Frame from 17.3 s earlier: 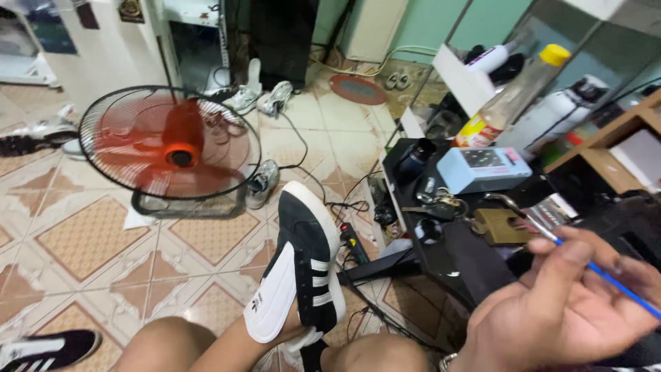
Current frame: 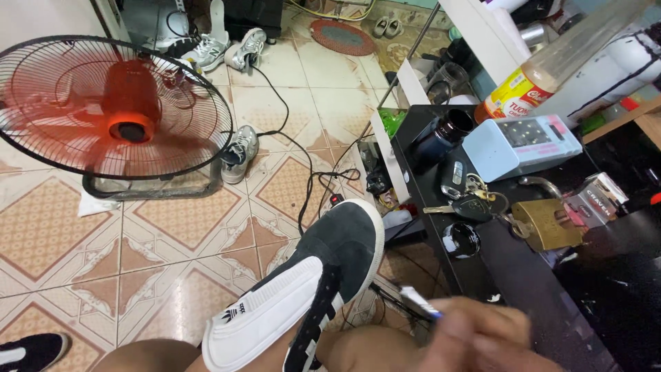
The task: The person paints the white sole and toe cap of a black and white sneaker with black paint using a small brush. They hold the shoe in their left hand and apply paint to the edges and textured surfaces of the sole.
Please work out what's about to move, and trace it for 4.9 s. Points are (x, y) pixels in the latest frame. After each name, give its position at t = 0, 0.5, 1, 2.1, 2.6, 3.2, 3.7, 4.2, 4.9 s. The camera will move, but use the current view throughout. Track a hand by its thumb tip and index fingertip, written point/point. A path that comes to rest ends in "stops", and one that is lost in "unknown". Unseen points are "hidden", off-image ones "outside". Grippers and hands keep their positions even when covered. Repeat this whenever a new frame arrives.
black and white striped sneaker: hidden hidden hidden (232, 216) (233, 202) (269, 180) (291, 174) (268, 192) (288, 181)
small blue paintbrush: (454, 327) (430, 324) (423, 324) (369, 269) (317, 267) (314, 256) (312, 247) (314, 257) hidden
right hand: (457, 298)/(454, 315) (390, 273)/(413, 303) (388, 276)/(411, 304) (377, 262)/(355, 245) (300, 243)/(287, 220) (334, 213)/(308, 208) (364, 223)/(320, 215) (347, 221)/(308, 232) (365, 217)/(338, 197)

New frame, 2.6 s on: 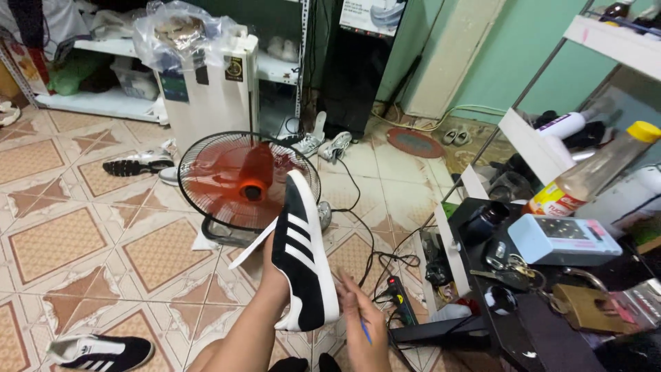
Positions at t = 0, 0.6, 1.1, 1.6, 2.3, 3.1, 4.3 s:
black and white striped sneaker: (301, 253) (333, 238) (351, 237) (333, 244) (349, 238) (354, 271) (346, 253)
small blue paintbrush: (360, 318) (359, 309) (358, 301) (359, 309) hidden hidden (640, 363)
left hand: (283, 227)/(298, 225) (338, 250)/(337, 234) (265, 215)/(280, 198) (264, 220)/(308, 208) (262, 225)/(324, 221) (316, 252)/(368, 280) (328, 264)/(336, 248)
right hand: (350, 292)/(341, 273) (380, 275)/(360, 268) (405, 289)/(369, 275) (391, 284)/(357, 286) (406, 279)/(386, 263) (409, 253)/(386, 240) (628, 338)/(646, 356)

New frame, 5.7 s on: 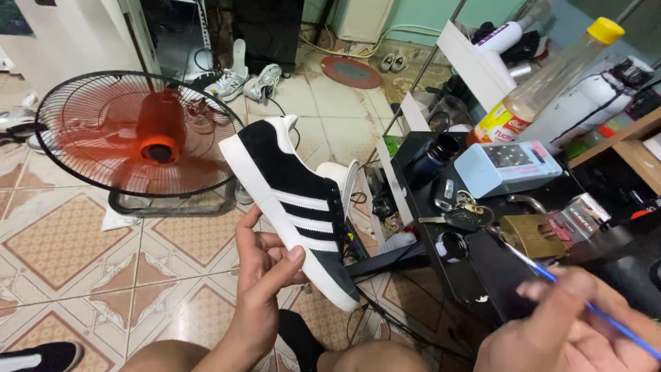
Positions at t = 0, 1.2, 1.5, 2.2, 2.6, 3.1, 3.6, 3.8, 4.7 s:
black and white striped sneaker: (293, 210) (277, 207) (279, 205) (277, 204) (277, 203) (277, 203) (289, 213) (294, 215) (287, 210)
small blue paintbrush: (581, 301) (400, 309) (396, 306) (393, 309) (392, 309) (390, 308) (542, 315) (552, 312) (509, 333)
left hand: (294, 248)/(264, 201) (292, 256)/(241, 212) (293, 256)/(242, 210) (295, 256)/(240, 205) (295, 255)/(239, 208) (295, 258)/(237, 212) (298, 266)/(254, 214) (303, 267)/(257, 214) (297, 260)/(254, 212)
right hand: (571, 285)/(583, 297) (378, 283)/(401, 296) (388, 284)/(407, 296) (383, 296)/(404, 297) (382, 291)/(404, 301) (377, 284)/(396, 297) (523, 282)/(562, 305) (505, 268)/(543, 286) (515, 309)/(518, 330)

